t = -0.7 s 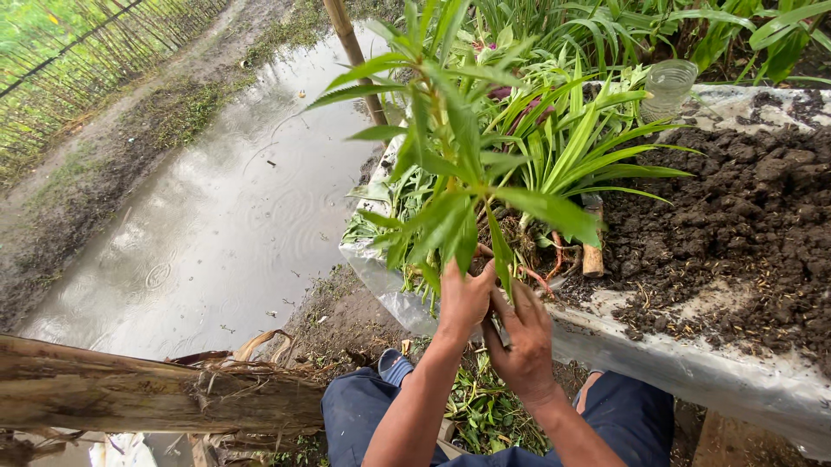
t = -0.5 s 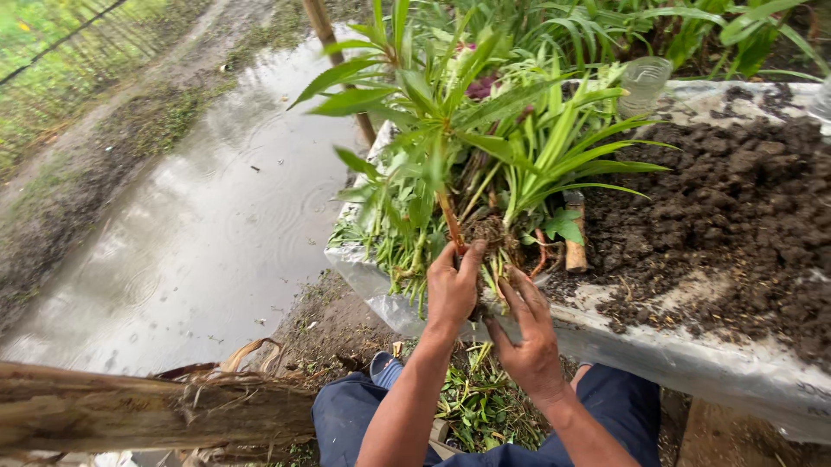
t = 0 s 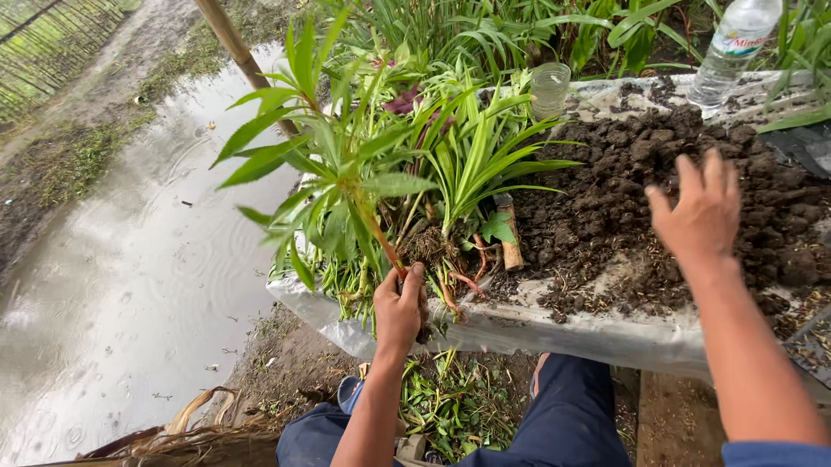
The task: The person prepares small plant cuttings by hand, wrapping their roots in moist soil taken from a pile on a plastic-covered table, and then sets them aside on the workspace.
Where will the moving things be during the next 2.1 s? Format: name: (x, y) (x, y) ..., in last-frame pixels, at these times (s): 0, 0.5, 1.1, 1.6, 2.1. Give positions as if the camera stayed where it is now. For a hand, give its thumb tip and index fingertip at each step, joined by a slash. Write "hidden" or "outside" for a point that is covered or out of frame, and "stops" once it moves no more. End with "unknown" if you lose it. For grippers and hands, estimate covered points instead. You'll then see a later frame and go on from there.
leafy plant cutting with reddish stem: (347, 184) (360, 207) (361, 215) (361, 211) (357, 205)
left hand: (419, 269)/(423, 282) (429, 285)/(432, 301) (428, 288)/(431, 301) (428, 289)/(431, 301) (424, 288)/(424, 301)
right hand: (648, 188)/(682, 154) (668, 215)/(689, 191) (654, 216)/(689, 205) (650, 227)/(674, 192) (619, 220)/(650, 209)

